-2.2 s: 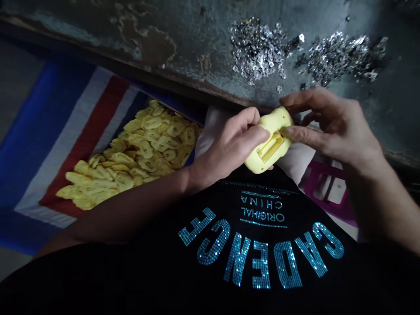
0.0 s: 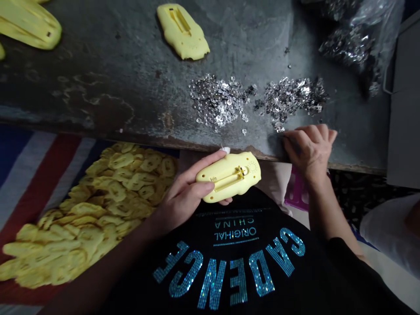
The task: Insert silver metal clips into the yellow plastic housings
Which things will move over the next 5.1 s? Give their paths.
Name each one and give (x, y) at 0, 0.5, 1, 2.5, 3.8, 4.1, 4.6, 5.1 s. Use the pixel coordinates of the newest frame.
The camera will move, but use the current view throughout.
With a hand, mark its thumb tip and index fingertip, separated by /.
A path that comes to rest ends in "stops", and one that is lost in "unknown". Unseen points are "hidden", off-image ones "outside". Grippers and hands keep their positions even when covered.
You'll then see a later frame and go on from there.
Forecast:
yellow plastic housing: (228, 177) (225, 172) (235, 180) (234, 165) (240, 179) (239, 177) (247, 174) (282, 195)
silver metal clip: hidden hidden (256, 176) (280, 147) (252, 174) (249, 173) hidden hidden
left hand: (215, 178)/(226, 152) (213, 175)/(222, 146) (233, 186)/(234, 149) (237, 168)/(228, 140) (242, 185)/(240, 148) (240, 183)/(239, 148) (255, 199)/(249, 150) (290, 251)/(287, 176)
right hand: (282, 137)/(282, 136) (260, 116)/(261, 117) (259, 184)/(258, 180) (286, 148)/(281, 148) (260, 180)/(252, 186) (258, 182)/(251, 187) (257, 176)/(260, 151) (279, 190)/(288, 158)

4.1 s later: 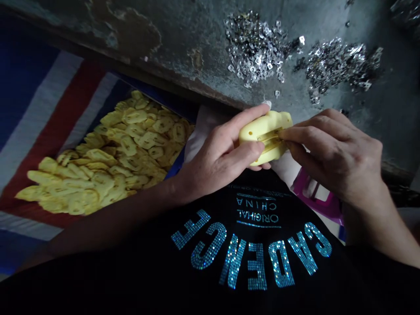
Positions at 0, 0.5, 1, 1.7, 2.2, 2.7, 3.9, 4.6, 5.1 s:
yellow plastic housing: (266, 137) (275, 136) (311, 164) (186, 126) hidden hidden hidden hidden hidden
yellow plastic housing: outside outside outside outside outside (253, 106) (276, 122) (272, 127) (268, 126)
silver metal clip: hidden hidden hidden hidden hidden hidden (316, 124) (300, 129) (295, 129)
left hand: (269, 139)/(271, 107) (282, 160)/(285, 108) (310, 217)/(322, 143) (181, 157)/(178, 139) (150, 124)/(155, 116) (240, 128)/(229, 128) (266, 121)/(259, 120) (262, 133)/(260, 127) (261, 134)/(260, 128)
right hand: (286, 146)/(277, 150) (284, 142)/(294, 115) (306, 160)/(326, 127) (249, 58)/(249, 39) outside (280, 145)/(277, 115) (315, 128)/(314, 130) (300, 138)/(297, 138) (299, 138)/(288, 134)

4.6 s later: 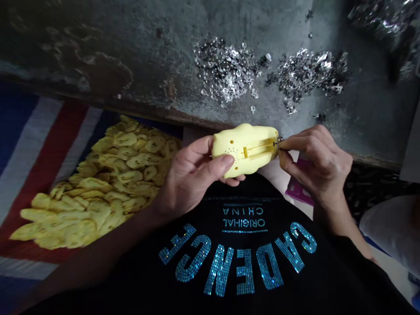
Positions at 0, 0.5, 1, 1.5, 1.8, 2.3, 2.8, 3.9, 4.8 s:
yellow plastic housing: (245, 150) (242, 149) (241, 149) (264, 163) (282, 195) (290, 194) (235, 183) (212, 147) (245, 167)
silver metal clip: hidden hidden hidden hidden hidden hidden hidden (250, 130) (262, 156)
left hand: (238, 155)/(239, 146) (237, 156)/(240, 147) (232, 151)/(239, 142) (256, 205)/(246, 189) (257, 252)/(292, 154) (272, 255)/(302, 170) (247, 172)/(236, 157) (212, 153)/(200, 153) (239, 168)/(224, 168)
right hand: (280, 150)/(276, 152) (279, 150)/(266, 149) (282, 153)/(270, 149) (269, 161)/(278, 137) (288, 172)/(304, 149) (292, 172)/(310, 148) (245, 189)/(245, 160) (249, 127)/(254, 129) (261, 157)/(268, 159)

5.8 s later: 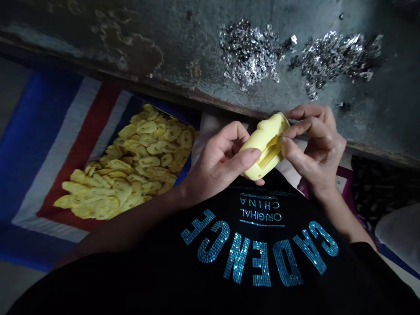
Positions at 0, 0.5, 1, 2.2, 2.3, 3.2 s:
yellow plastic housing: (266, 146) (264, 145) (276, 145) (276, 147) (266, 147) (249, 133)
silver metal clip: (279, 138) (280, 136) hidden hidden (281, 143) (263, 125)
left hand: (269, 153)/(248, 152) (261, 147)/(246, 149) (285, 173)/(264, 168) (274, 172)/(282, 136) (260, 155)/(266, 127) (243, 128)/(243, 117)
right hand: (278, 137)/(283, 142) (285, 136)/(285, 136) (275, 152)/(283, 118) (288, 149)/(299, 117) (290, 140)/(297, 114) (293, 87)/(290, 72)

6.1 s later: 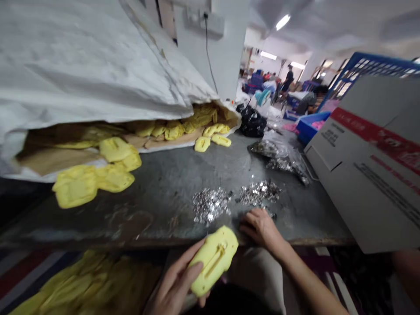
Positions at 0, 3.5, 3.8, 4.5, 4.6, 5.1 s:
yellow plastic housing: hidden hidden (218, 260) (226, 282) (226, 284) (230, 283)
silver metal clip: hidden (243, 245) (245, 245) (246, 269) (244, 270) (242, 268)
right hand: (241, 223)/(244, 223) (243, 249)/(244, 247) (245, 247)/(246, 248) (247, 274)/(243, 272) (247, 275)/(242, 272) (247, 273)/(241, 277)

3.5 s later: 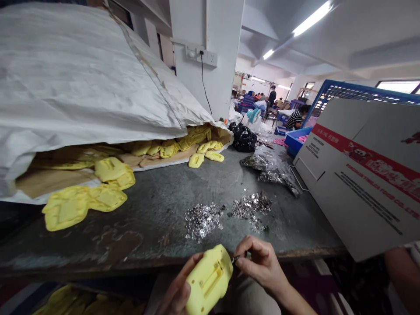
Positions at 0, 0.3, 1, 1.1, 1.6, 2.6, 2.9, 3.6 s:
yellow plastic housing: hidden (211, 279) (217, 292) (217, 294) (221, 293) (234, 285) (230, 284) (256, 290)
silver metal clip: (235, 258) (237, 258) (237, 280) (235, 282) (234, 281) hidden hidden hidden
right hand: (235, 261)/(236, 261) (237, 258)/(238, 261) (239, 286)/(234, 283) (238, 287)/(234, 284) (239, 286)/(233, 290) (231, 295)/(231, 261) (230, 288)/(234, 259) (256, 293)/(256, 251)

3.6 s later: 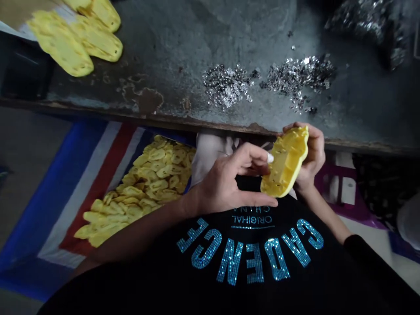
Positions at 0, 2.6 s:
left hand: (274, 212)/(275, 163) (145, 106)/(141, 96)
right hand: (284, 163)/(293, 128) (156, 17)/(168, 25)

